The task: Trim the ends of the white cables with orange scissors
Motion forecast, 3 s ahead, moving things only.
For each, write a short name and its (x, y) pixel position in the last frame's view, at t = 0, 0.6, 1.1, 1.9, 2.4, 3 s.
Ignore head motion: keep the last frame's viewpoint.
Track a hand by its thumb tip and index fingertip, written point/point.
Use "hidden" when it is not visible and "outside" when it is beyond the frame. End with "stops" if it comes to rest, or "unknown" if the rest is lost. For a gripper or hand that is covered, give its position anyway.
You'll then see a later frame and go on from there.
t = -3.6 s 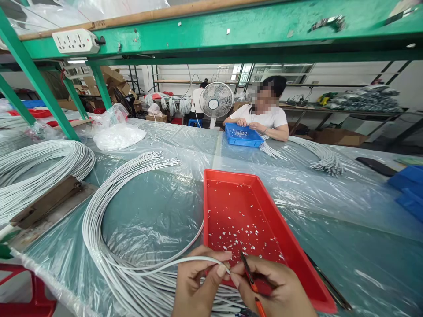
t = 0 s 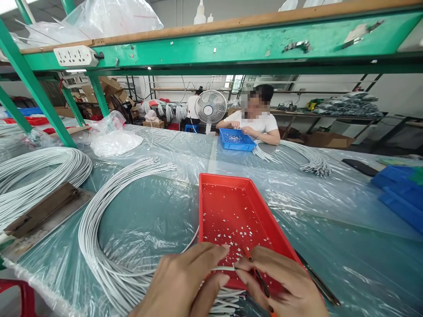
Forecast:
orange-handled scissors: (262, 283) (247, 264) (240, 266) (240, 264) (241, 264) (239, 268)
white cable: (221, 269) (213, 251) (214, 254) (216, 255) (217, 255) (219, 258)
right hand: (239, 268)/(238, 277) (231, 266)/(248, 263) (228, 264)/(246, 271) (230, 261)/(247, 270) (230, 259)/(246, 270) (229, 263)/(242, 267)

